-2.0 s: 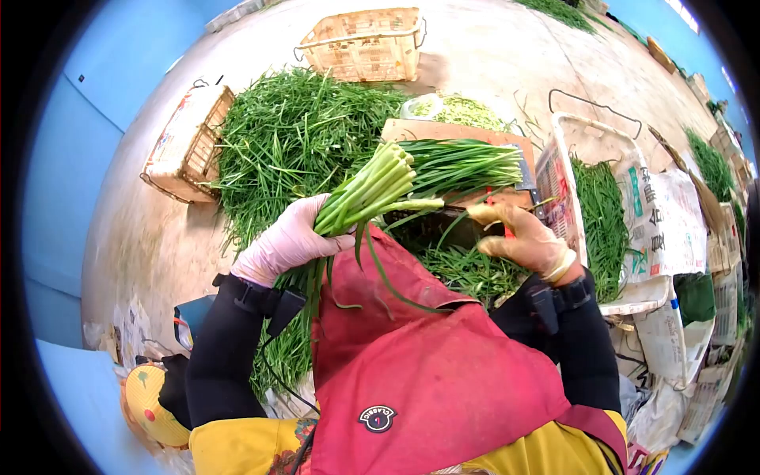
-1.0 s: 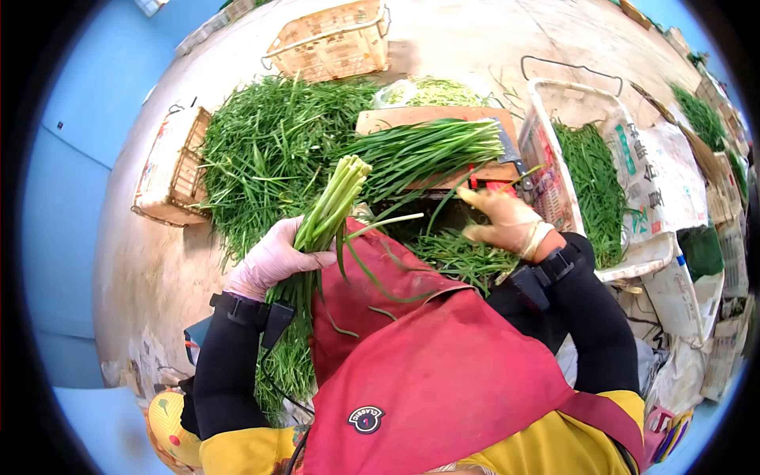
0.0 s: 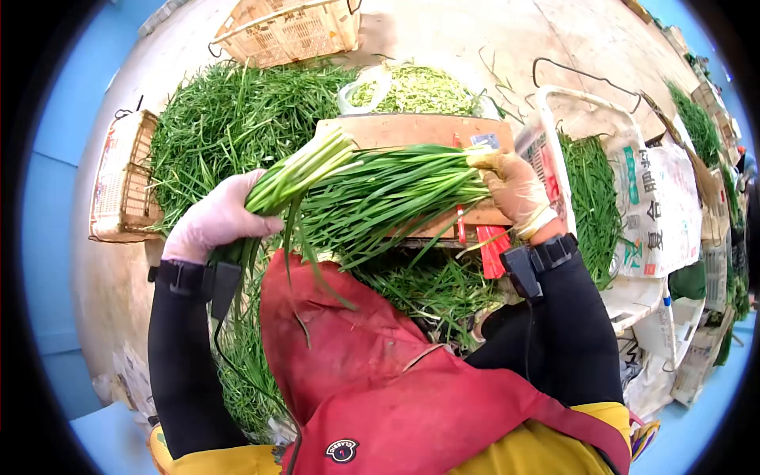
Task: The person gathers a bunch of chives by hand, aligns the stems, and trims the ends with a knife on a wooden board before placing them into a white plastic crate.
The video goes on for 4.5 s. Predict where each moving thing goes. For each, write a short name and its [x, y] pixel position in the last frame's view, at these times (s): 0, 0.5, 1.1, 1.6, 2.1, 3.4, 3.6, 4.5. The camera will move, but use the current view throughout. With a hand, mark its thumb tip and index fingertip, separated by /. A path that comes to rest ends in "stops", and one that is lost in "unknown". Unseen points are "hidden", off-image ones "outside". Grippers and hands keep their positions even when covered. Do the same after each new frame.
bunch of green chives: [271, 192] [331, 160] [356, 168] [360, 171] [357, 107] [425, 169] [425, 169] [415, 177]
left hand: [281, 226]/[290, 188] [339, 176]/[348, 155] [359, 181]/[360, 157] [357, 184]/[358, 158] [360, 131]/[370, 95] [456, 186]/[452, 136] [458, 188]/[453, 135] [447, 205]/[453, 148]
right hand: [480, 170]/[471, 161] [399, 163]/[396, 161] [416, 151]/[415, 141] [491, 211]/[477, 196] [514, 157]/[509, 147] [503, 202]/[500, 193] [496, 199]/[490, 198] [467, 182]/[466, 145]

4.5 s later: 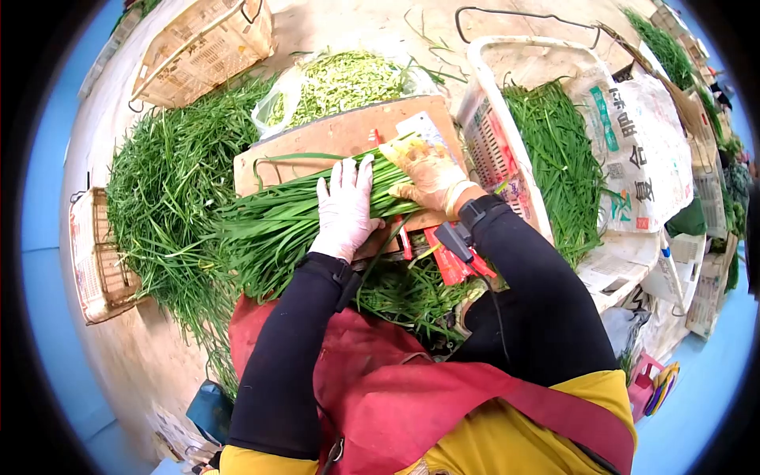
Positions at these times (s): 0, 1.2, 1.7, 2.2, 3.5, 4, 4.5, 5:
red twist tie: [404, 240] [404, 240] [404, 240] [404, 240] [404, 240] [404, 240] [382, 233] [361, 212]
left hand: [379, 220]/[367, 155] [380, 226]/[367, 158] [380, 227]/[366, 155] [380, 229]/[368, 154] [382, 194]/[367, 149] [382, 205]/[361, 143] [370, 227]/[360, 152] [380, 210]/[357, 158]
right hand: [396, 188]/[384, 145] [449, 194]/[440, 180] [417, 221]/[417, 218] [428, 181]/[428, 181] [433, 174]/[431, 181] [427, 280]/[423, 269] [398, 243]/[396, 237] [359, 196]/[360, 192]

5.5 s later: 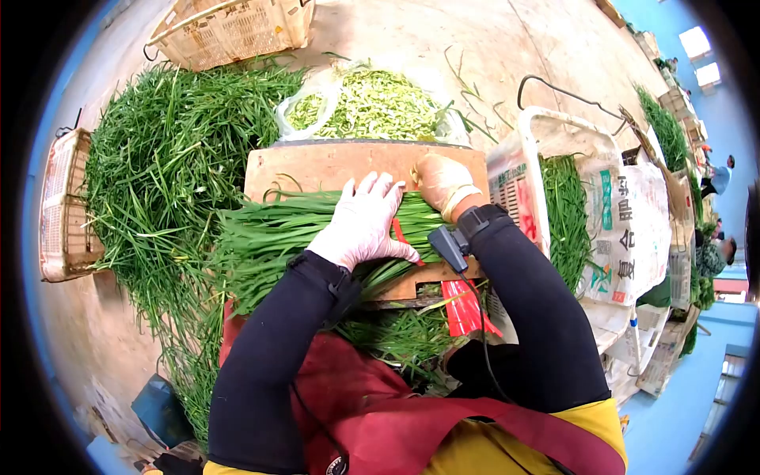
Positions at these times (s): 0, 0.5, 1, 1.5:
bunch of green chives: [350, 232] [346, 242] [342, 252] [359, 239]
red twist tie: [399, 229] [403, 237] [397, 235] [417, 238]
left hand: [414, 253]/[401, 177] [414, 268]/[399, 198] [412, 273]/[398, 213] [416, 248]/[412, 195]
right hand: [419, 176]/[421, 176] [416, 177]/[415, 175] [396, 192]/[398, 188] [414, 223]/[414, 220]

